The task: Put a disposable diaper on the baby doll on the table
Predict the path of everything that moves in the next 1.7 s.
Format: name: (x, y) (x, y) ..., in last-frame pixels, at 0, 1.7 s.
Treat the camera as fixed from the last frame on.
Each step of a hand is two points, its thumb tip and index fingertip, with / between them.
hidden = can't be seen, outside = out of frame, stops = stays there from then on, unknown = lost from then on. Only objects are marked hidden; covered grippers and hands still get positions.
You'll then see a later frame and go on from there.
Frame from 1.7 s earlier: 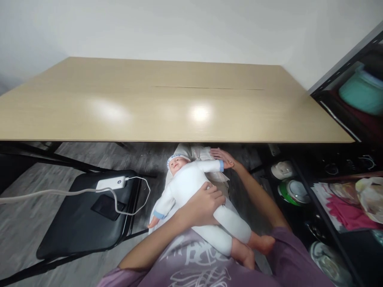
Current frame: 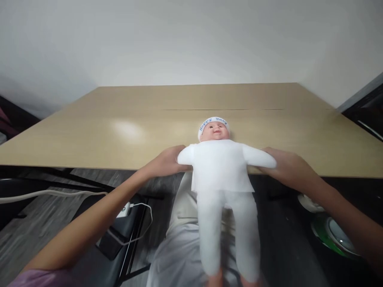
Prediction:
baby doll in white outfit: (223, 182) (210, 104)
left hand: (192, 166)/(191, 157) (182, 110)/(176, 102)

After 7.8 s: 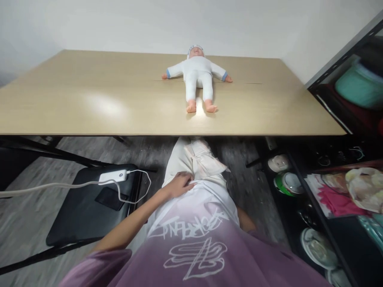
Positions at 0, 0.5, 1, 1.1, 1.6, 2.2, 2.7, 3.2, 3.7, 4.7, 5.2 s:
baby doll in white outfit: (197, 73) (197, 73) (197, 73) (197, 73) (197, 73) (197, 73) (197, 73) (197, 73) (197, 73) (196, 70) (194, 64)
white disposable diaper: (204, 159) (204, 159) (204, 159) (204, 159) (205, 159) (220, 168) (204, 141) (201, 149) (201, 147) (198, 125) (199, 129)
left hand: (196, 183)/(192, 184) (194, 169)/(194, 166) (210, 173)/(207, 180) (210, 172)/(207, 180) (202, 172)/(200, 174) (195, 163)/(200, 174) (199, 150)/(194, 141) (196, 151)/(191, 146) (199, 150)/(192, 144) (195, 107)/(208, 104) (206, 88)/(212, 88)

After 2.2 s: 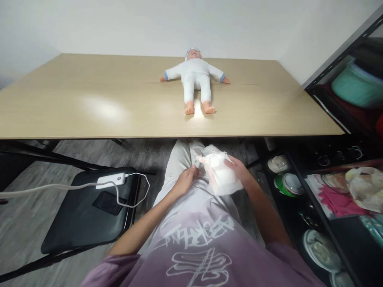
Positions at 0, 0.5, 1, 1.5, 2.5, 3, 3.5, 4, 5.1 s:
baby doll in white outfit: (196, 74) (196, 74) (196, 74) (196, 74) (194, 71) (191, 65) (193, 58) (189, 55) (191, 65)
white disposable diaper: (219, 170) (202, 143) (200, 151) (200, 149) (196, 126) (197, 131) (198, 119) (192, 102) (191, 95)
left hand: (194, 165)/(199, 176) (197, 152)/(192, 142) (195, 152)/(190, 148) (198, 152)/(191, 146) (194, 108)/(207, 105) (204, 89)/(211, 89) (200, 57)/(201, 46) (196, 51)/(199, 40) (190, 86)/(193, 77)
right hand: (223, 158)/(218, 158) (208, 160)/(216, 163) (211, 155)/(219, 146) (189, 138)/(190, 124) (190, 135)/(192, 114) (188, 130)/(185, 117) (182, 106)/(180, 98) (182, 84)/(182, 82) unknown

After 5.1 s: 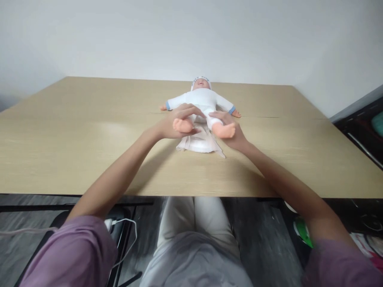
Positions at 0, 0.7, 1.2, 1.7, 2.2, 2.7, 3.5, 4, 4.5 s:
baby doll in white outfit: (202, 105) (201, 107) (201, 116) stops
white disposable diaper: (200, 139) (200, 139) (200, 131) (200, 109) (201, 123) (203, 128) (201, 128) (200, 125) (198, 127)
left hand: (200, 133)/(204, 120) (182, 139)/(191, 135) (191, 130)/(189, 131) (192, 96)/(193, 100) (186, 107)/(183, 107) (221, 119)/(217, 114) (215, 123)/(215, 106) (180, 122)/(176, 118) unknown

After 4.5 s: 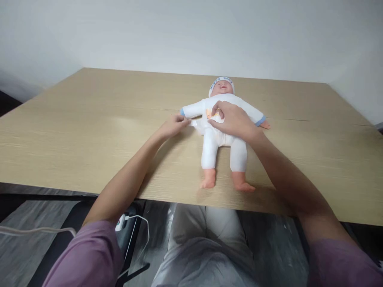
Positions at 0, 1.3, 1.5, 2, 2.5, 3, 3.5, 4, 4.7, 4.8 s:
right hand: (210, 121)/(214, 116) (230, 157)/(232, 154) (230, 149)/(232, 148) (226, 154)/(224, 145) (224, 153)/(224, 143) (223, 151)/(231, 141) (230, 143)/(233, 143) (229, 142)/(234, 143) (225, 142)/(233, 148) (227, 140)/(233, 145)

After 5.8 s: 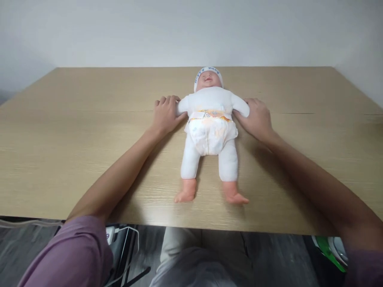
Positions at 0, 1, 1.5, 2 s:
baby doll in white outfit: (210, 120) outside outside outside
white disposable diaper: (210, 134) outside outside outside
left hand: (190, 116)/(180, 106) outside outside outside
right hand: (232, 111)/(238, 106) (242, 266)/(229, 245) (225, 269)/(223, 267) outside

